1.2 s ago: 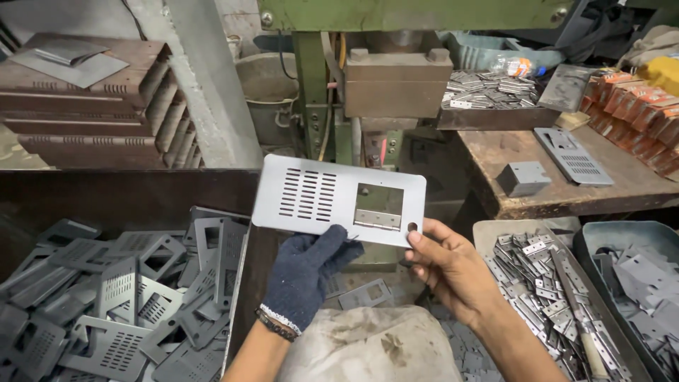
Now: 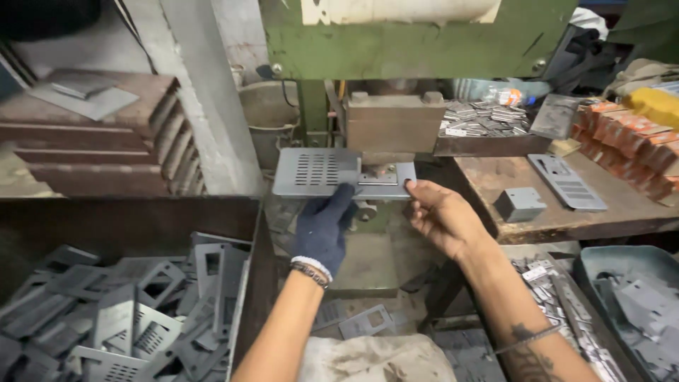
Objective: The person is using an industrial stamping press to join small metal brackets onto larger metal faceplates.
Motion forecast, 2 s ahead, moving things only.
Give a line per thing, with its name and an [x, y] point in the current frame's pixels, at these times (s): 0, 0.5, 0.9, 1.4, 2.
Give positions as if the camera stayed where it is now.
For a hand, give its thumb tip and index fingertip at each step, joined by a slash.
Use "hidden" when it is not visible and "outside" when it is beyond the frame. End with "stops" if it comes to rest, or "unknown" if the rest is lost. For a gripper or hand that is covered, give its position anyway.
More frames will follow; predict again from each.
left hand: [345, 193]/[343, 191] [345, 190]/[341, 191] [323, 190]/[320, 187] [331, 187]/[328, 186] [321, 183]/[317, 181]
right hand: [413, 187]/[413, 188] [410, 184]/[408, 185] [415, 184]/[413, 188] [427, 183]/[425, 186] [423, 183]/[423, 186]

